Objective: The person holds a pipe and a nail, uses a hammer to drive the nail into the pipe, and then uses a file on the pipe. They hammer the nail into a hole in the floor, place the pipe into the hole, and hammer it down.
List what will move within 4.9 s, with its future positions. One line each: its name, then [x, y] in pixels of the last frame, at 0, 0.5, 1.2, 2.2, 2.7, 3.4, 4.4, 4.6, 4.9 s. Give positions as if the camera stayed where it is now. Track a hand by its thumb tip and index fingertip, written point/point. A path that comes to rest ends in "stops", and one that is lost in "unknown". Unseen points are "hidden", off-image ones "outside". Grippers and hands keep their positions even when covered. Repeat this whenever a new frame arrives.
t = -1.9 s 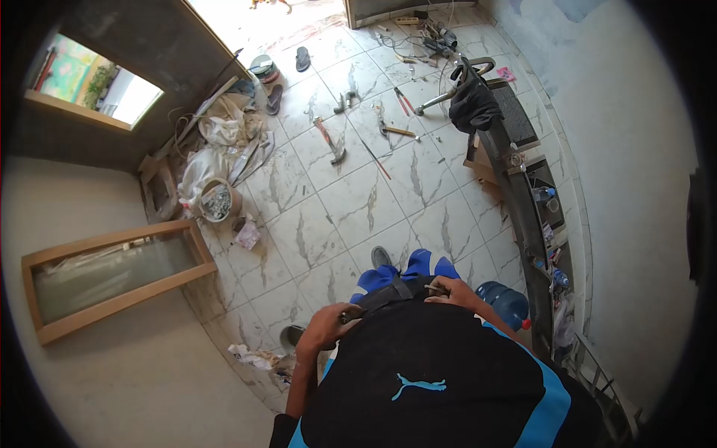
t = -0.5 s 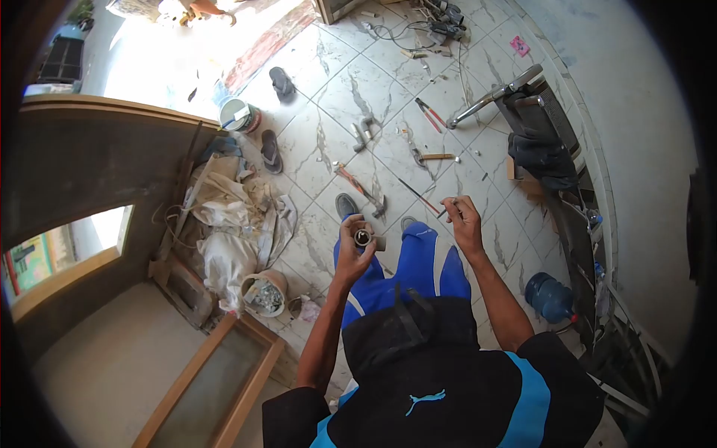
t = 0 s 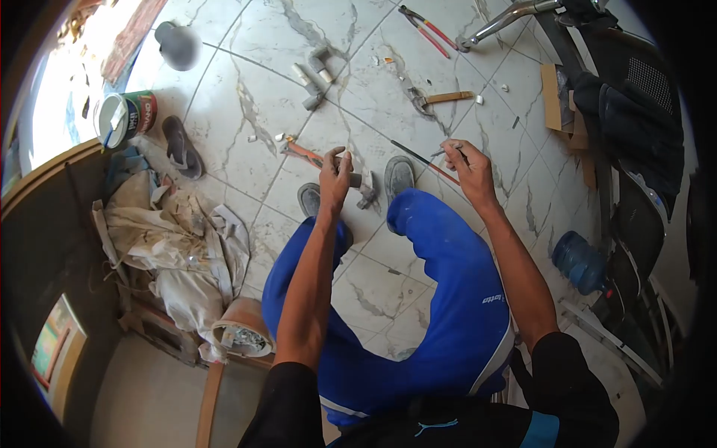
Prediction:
gray PVC pipe fitting: [351, 178] [394, 154] [399, 166] [399, 169] [400, 169] hidden hidden hidden hidden
large steel nail: [463, 156] [430, 143] [417, 172] [411, 169] [410, 169] [414, 172] [414, 167] stops
claw hammer with orange and black handle: [326, 168] [326, 168] [326, 168] [326, 168] [326, 168] [326, 168] [293, 144] [358, 128] [458, 184]
left hand: [349, 152]/[343, 146] [393, 139]/[398, 138] [386, 142]/[402, 149] [389, 142]/[405, 155] [390, 142]/[407, 153] [408, 172]/[412, 161] [415, 179]/[419, 169] [419, 159]/[416, 163] [416, 151]/[408, 165]
right hand: [449, 146]/[444, 145] [433, 142]/[433, 138] [417, 175]/[421, 170] [412, 172]/[416, 167] [410, 171]/[413, 166] [406, 168]/[409, 164] [316, 161]/[316, 154] [373, 135]/[383, 122] [452, 201]/[457, 201]

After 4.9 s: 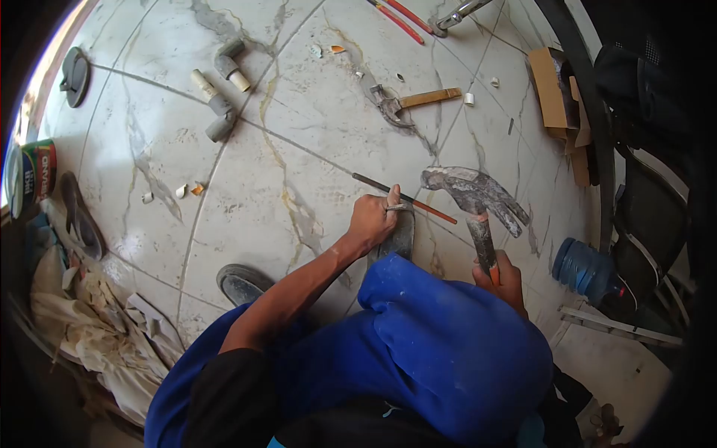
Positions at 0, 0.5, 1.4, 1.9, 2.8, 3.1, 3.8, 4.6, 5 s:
gray PVC pipe fitting: hidden hidden hidden hidden hidden hidden [370, 222] [358, 236] [373, 233]
large steel nail: [395, 207] [391, 209] [385, 237] [384, 244] [391, 228] [387, 219] [367, 232] [345, 246] [363, 256]
claw hammer with orange and black handle: [481, 233] [461, 254] [498, 249] [487, 274] [484, 253] [459, 249] [485, 251] [458, 245] [457, 241]
left hand: [400, 186]/[388, 211] [398, 193]/[391, 211] [394, 212]/[381, 227] [394, 215]/[381, 232] [391, 204]/[385, 217] [388, 201]/[386, 203] [390, 213]/[376, 207] [362, 243]/[357, 223] [358, 248]/[369, 240]
right hand: [475, 263]/[479, 260] [471, 280]/[482, 268] [481, 280]/[483, 277] [463, 293]/[468, 275] [473, 265]/[475, 251] [457, 274]/[462, 255] [467, 267]/[467, 260] [453, 261]/[457, 239] [455, 255]/[456, 241]

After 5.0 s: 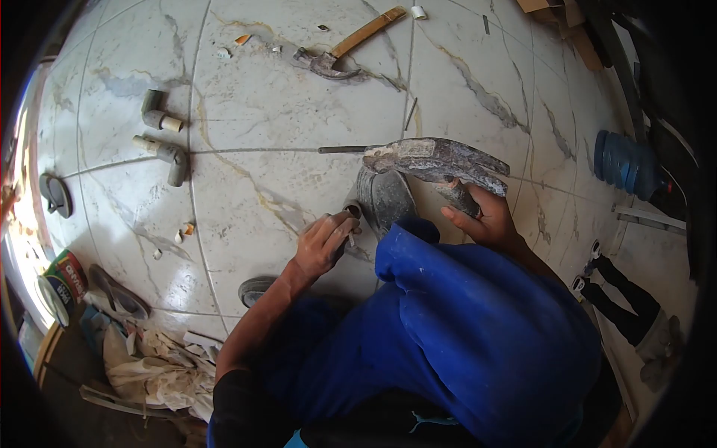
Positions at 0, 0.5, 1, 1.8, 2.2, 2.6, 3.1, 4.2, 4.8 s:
large steel nail: [351, 236] [358, 243] [334, 235] [350, 228] [351, 213] [341, 193] [343, 190] [342, 206] [351, 190]
claw hammer with orange and black handle: [451, 186] [453, 170] [456, 173] [441, 192] [410, 166] [413, 171] [467, 177] [477, 187] [452, 196]
left hand: [344, 228]/[350, 217] [366, 223]/[370, 219] [341, 221]/[347, 215] [356, 212]/[356, 214] [346, 187]/[349, 204] [329, 177]/[345, 184] [328, 179]/[342, 188] [323, 182]/[338, 194] [330, 174]/[341, 185]
right hand: [447, 208]/[447, 188] [443, 205]/[453, 207] [450, 204]/[462, 207] [446, 213]/[443, 187] [412, 191]/[403, 160] [428, 185]/[407, 170] [434, 224]/[453, 199] [460, 229]/[461, 199] [441, 229]/[436, 204]

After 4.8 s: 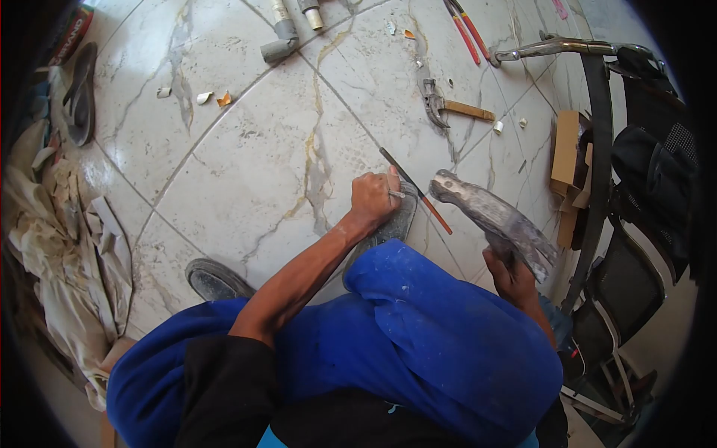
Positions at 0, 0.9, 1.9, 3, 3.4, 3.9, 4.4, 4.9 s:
gray PVC pipe fitting: hidden [388, 212] [369, 195] stops
large steel nail: [397, 194] hidden [386, 202] [396, 203] [381, 190] [358, 170] [374, 190] [369, 204]
claw hammer with orange and black handle: [500, 235] [523, 241] [498, 242] [485, 263] [440, 238] [487, 234] [480, 238] [477, 240]
left hand: [395, 170]/[389, 185] [412, 198]/[394, 206] [424, 233]/[403, 238] [405, 182]/[395, 194] [407, 182]/[400, 188] [362, 157]/[373, 175] [384, 195]/[380, 185] [386, 211]/[386, 199]
right hand: [479, 253]/[482, 236] [497, 251]/[495, 243] [482, 256]/[480, 260] [463, 262]/[471, 249] [451, 261]/[457, 247] [478, 251]/[477, 245] [476, 255]/[476, 237] [473, 257]/[472, 245]

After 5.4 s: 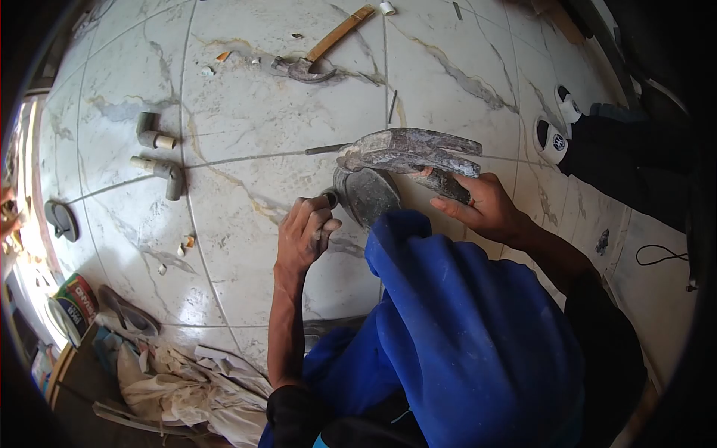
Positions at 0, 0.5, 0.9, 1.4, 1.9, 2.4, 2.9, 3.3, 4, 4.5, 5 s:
large steel nail: [317, 232] [324, 231] [345, 203] [338, 192] [338, 191] [340, 207] [342, 225] [303, 224] [334, 212] [350, 204] [341, 191]
claw hammer with orange and black handle: [429, 172] [424, 173] [419, 192] [414, 193] [470, 178] [431, 183] [428, 176] [432, 168] [435, 171] [440, 184] [421, 193]
left hand: [341, 217]/[328, 212] [345, 212]/[332, 206] [354, 192]/[349, 187] [340, 175]/[336, 187] [335, 176]/[338, 185] [349, 203]/[332, 186] [337, 215]/[341, 206] [305, 216]/[310, 215] [343, 224]/[347, 218] [356, 201]/[344, 193] [350, 187]/[338, 184]
right hand: [436, 200]/[432, 174] [434, 204]/[429, 177] [425, 222]/[423, 193] [436, 217]/[428, 189] [445, 208]/[430, 188] [435, 211]/[425, 188] [434, 205]/[442, 189] [439, 199]/[441, 180] [438, 200]/[440, 181] [442, 213]/[439, 183] [423, 223]/[428, 196]

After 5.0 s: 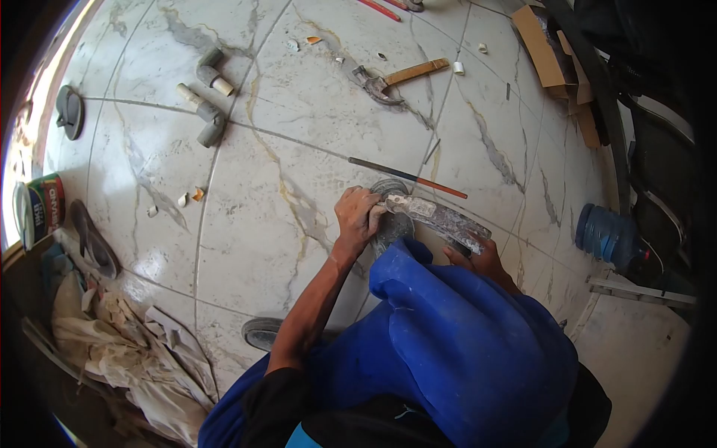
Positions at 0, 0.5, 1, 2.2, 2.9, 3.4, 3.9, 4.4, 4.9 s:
large steel nail: [380, 204] [382, 202] [375, 199] [342, 204] [356, 199] [365, 197] [367, 206] stops
claw hammer with orange and black handle: [446, 228] [471, 213] [489, 223] [465, 210] [460, 217] [463, 212] [454, 206] [429, 222] [461, 220]
left hand: [389, 203]/[379, 196] [384, 198]/[376, 193] [378, 194]/[372, 194] [350, 197]/[350, 194] [365, 193]/[364, 194] [368, 195]/[367, 196] [358, 198]/[368, 204] [353, 193]/[358, 203] [354, 191]/[362, 204]
right hand: [443, 253]/[449, 233] [462, 241]/[470, 221] [450, 250]/[452, 227] [464, 231]/[463, 216] [458, 240]/[459, 217] [454, 236]/[460, 206] [457, 236]/[460, 205] [442, 247]/[449, 222] [452, 246]/[461, 223]

